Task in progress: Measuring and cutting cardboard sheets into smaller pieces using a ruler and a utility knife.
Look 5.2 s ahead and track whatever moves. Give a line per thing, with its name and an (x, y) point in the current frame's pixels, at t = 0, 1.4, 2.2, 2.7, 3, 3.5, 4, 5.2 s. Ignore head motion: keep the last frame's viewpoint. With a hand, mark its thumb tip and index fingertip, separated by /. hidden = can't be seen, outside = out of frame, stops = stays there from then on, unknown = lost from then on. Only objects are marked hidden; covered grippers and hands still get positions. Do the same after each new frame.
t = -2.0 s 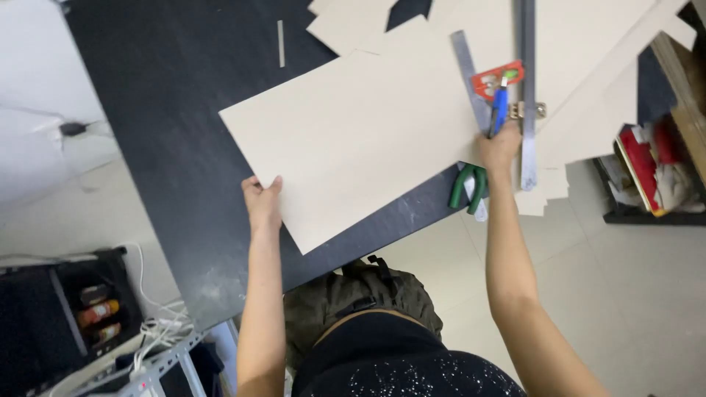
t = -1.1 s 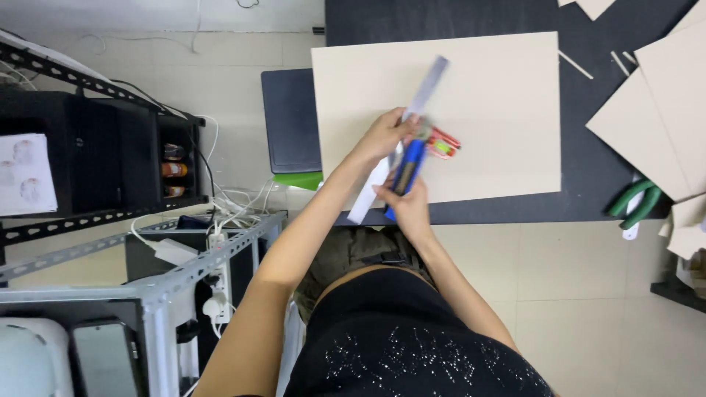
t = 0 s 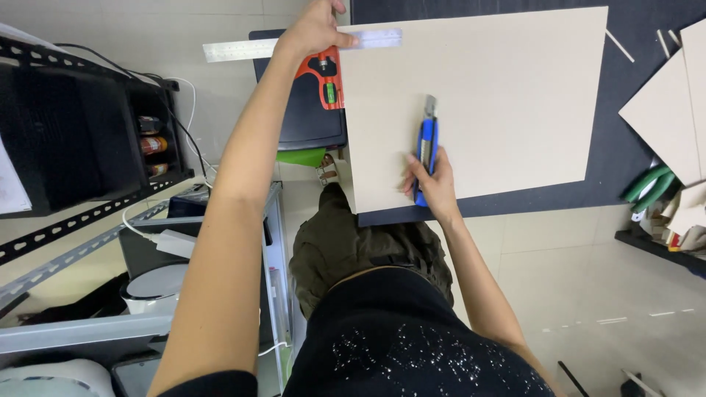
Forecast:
large beige cardboard sheet: (469, 105) (473, 135) (466, 144) (466, 144) (467, 117) (508, 105) (454, 118) (470, 110)
orange combination square: (320, 66) (343, 197) (330, 190) (333, 191) (350, 225) (263, 189) (299, 134) (322, 80)
blue utility knife: (426, 152) (429, 162) (406, 193) (421, 214) (503, 208) (655, 74) (470, 25) (410, 95)
left hand: (359, 43)/(343, 15) (372, 181)/(352, 146) (362, 173)/(343, 145) (363, 172)/(355, 146) (389, 209)/(378, 177) (281, 151)/(265, 132) (329, 109)/(311, 69) (359, 59)/(332, 16)
right hand: (410, 156)/(424, 161) (425, 170)/(444, 139) (404, 216)/(416, 187) (415, 232)/(433, 191) (493, 194)/(497, 197) (633, 63)/(653, 49) (472, 55)/(477, 35) (420, 120)/(418, 80)

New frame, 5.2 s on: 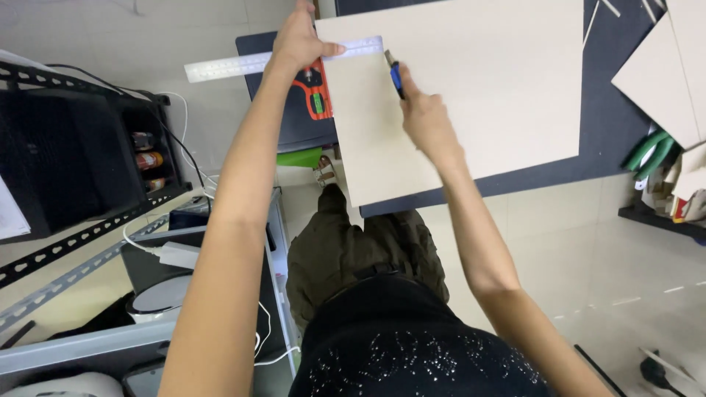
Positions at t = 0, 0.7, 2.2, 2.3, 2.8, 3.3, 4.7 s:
large beige cardboard sheet: (458, 88) (467, 115) (615, 70) (615, 70) (615, 70) (561, 72) (445, 81)
orange combination square: (309, 75) (332, 185) (341, 212) (348, 210) (391, 137) (427, 95) (427, 95)
blue utility knife: (397, 79) (432, 126) outside outside (623, 177) (603, 182) (586, 150)
long steel ruler: hidden hidden outside outside (615, 69) (544, 106) (545, 117)
left hand: (343, 50)/(313, 10) (366, 166)/(338, 120) (363, 177)/(342, 180) (374, 176)/(354, 175) (393, 94)/(385, 91) (511, 82)/(520, 41) (525, 115)/(527, 46)
right hand: (409, 103)/(403, 63) (426, 144)/(446, 111) outside outside (585, 185)/(602, 177) (587, 193)/(598, 189) (592, 171)/(598, 139)

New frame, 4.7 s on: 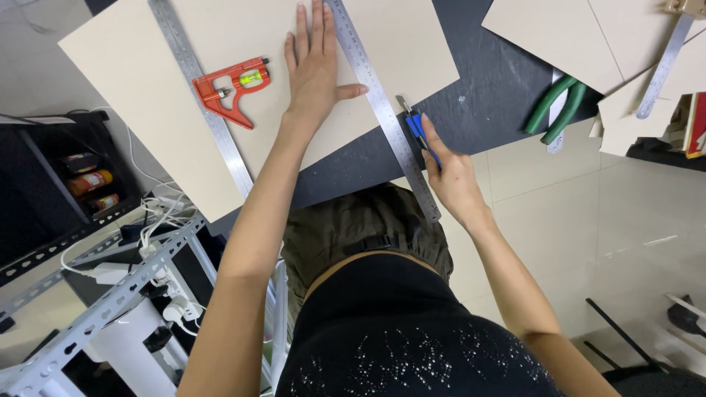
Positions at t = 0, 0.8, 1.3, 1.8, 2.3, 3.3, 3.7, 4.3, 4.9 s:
blue utility knife: (417, 130) (414, 133) (414, 132) (414, 132) (414, 129) (415, 130) (415, 127) outside (414, 138)
long steel ruler: (376, 93) (372, 68) (372, 68) (371, 68) (367, 62) stops
left hand: (367, 91)/(326, 8) (375, 91)/outside stops
right hand: (429, 155)/(426, 115) (432, 168)/(414, 125) (435, 170)/(414, 125) (429, 165)/(414, 125) (429, 164)/(413, 121) (427, 163)/(414, 122) (427, 162)/(413, 119) outside (438, 157)/(418, 131)

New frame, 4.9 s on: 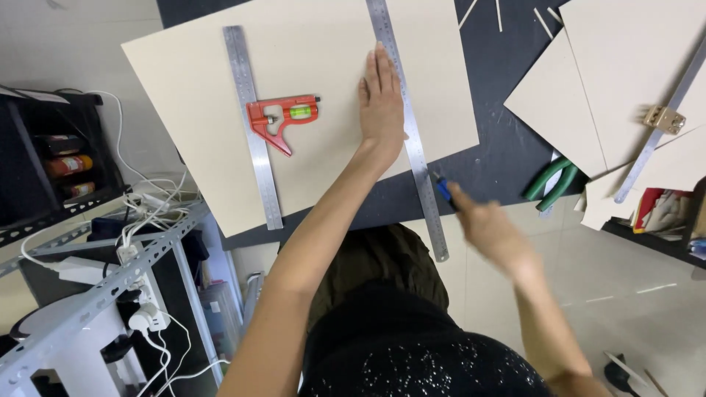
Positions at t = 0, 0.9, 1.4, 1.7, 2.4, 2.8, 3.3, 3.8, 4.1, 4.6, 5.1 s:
large beige cardboard sheet: (309, 94) (309, 94) (309, 94) (309, 94) (309, 94) (309, 94) (309, 94) (287, 102) (316, 85) (303, 113) (303, 113)
blue utility knife: (447, 192) (429, 161) (456, 50) outside (442, 194) (483, 47) outside (442, 157) (481, 168) (392, 190) (298, 197)
long steel ruler: (408, 119) (408, 119) (408, 119) (408, 119) (408, 119) (408, 119) (408, 119) (401, 107) (415, 103) (326, 131) (261, 160)
beige cardboard strip: hidden hidden hidden hidden hidden (446, 84) outside (463, 3) (463, 3) (463, 3) hidden
left hand: (402, 138)/(391, 59) (383, 114)/(384, 56) (402, 139)/(387, 60) (401, 141)/(388, 58) (404, 138)/(388, 58) (404, 141)/(386, 62) (349, 183)/(340, 149) (218, 155)/(182, 149) (249, 135)/(196, 116) (335, 116)/(335, 98) (258, 144)/(230, 72)
right hand: (467, 213)/(451, 186) (450, 186)/(429, 154) (467, 59)/(454, 51) (397, 12)/outside (471, 227)/(450, 189) (450, 87)/(482, 85) outside (414, 188)/(436, 184) (435, 184)/(453, 183) (349, 205)/(364, 202) (289, 220)/(309, 197)

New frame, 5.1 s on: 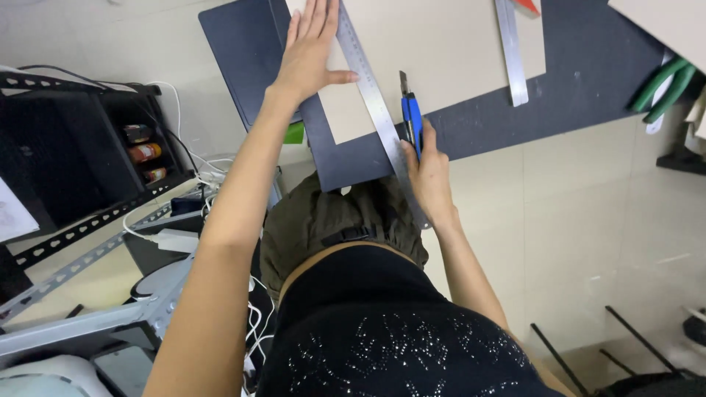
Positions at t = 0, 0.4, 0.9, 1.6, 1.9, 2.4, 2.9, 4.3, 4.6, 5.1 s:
blue utility knife: (411, 119) (395, 131) (398, 129) (395, 123) (396, 123) outside hidden (402, 151) outside (359, 16)
long steel ruler: (368, 88) (364, 91) (366, 90) (371, 72) stops
left hand: (359, 77)/outside (361, 86)/(332, 7) (363, 89)/(332, 2) (374, 84)/outside (374, 85)/outside (368, 87)/outside (367, 87)/outside (367, 84)/outside (366, 90)/outside (364, 79)/outside
right hand: (406, 143)/(421, 120) (397, 155)/(408, 119) (402, 156)/(412, 119) (418, 174)/(408, 121) (418, 174)/(409, 122) (377, 2)/outside unknown

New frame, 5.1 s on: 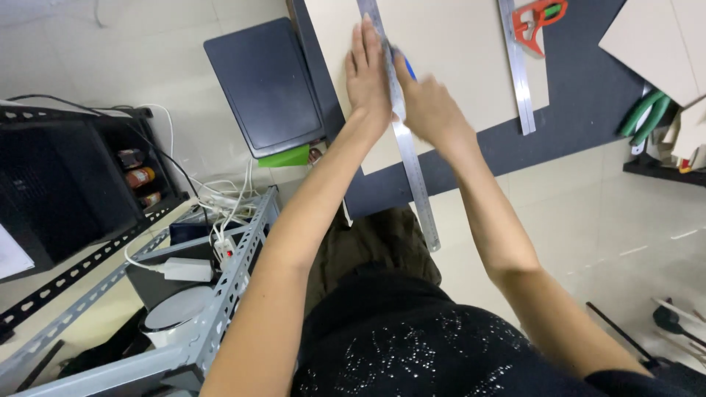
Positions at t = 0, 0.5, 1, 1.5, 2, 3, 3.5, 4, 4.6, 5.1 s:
large beige cardboard sheet: (432, 61) (432, 61) (432, 61) (432, 61) (432, 61) (432, 61) (440, 35) (369, 92) (365, 102) (367, 83)
orange combination square: (527, 24) (527, 24) (527, 24) (527, 24) (527, 24) (532, 28) (325, 76) (247, 70) (252, 73) (252, 52)
blue utility knife: (404, 66) (420, 31) outside (464, 207) (499, 181) (686, 122) outside (438, 31) (341, 52) (395, 97)
long steel ruler: (398, 116) (398, 116) (398, 116) (398, 116) (392, 76) (656, 32) (614, 61) stops
beige cardboard strip: hidden hidden hidden hidden (359, 86) outside outside outside outside hidden
left hand: (392, 114)/(377, 31) (392, 126)/(376, 35) (393, 123)/(376, 34) (398, 121)/(376, 30) (351, 91)/(331, 79) (508, 23)/(490, 9) (313, 27)/(317, 24) (278, 39)/(264, 18) (285, 39)/(255, 11) (289, 22)/outside
right hand: (420, 108)/(396, 57) (432, 66)/(420, 20) (379, 29)/outside (466, 214)/(455, 184) (467, 204)/(477, 195) (638, 130)/(662, 126) (477, 7)/outside (401, 70)/(437, 68) (353, 83)/(354, 37) (386, 120)/(405, 74)

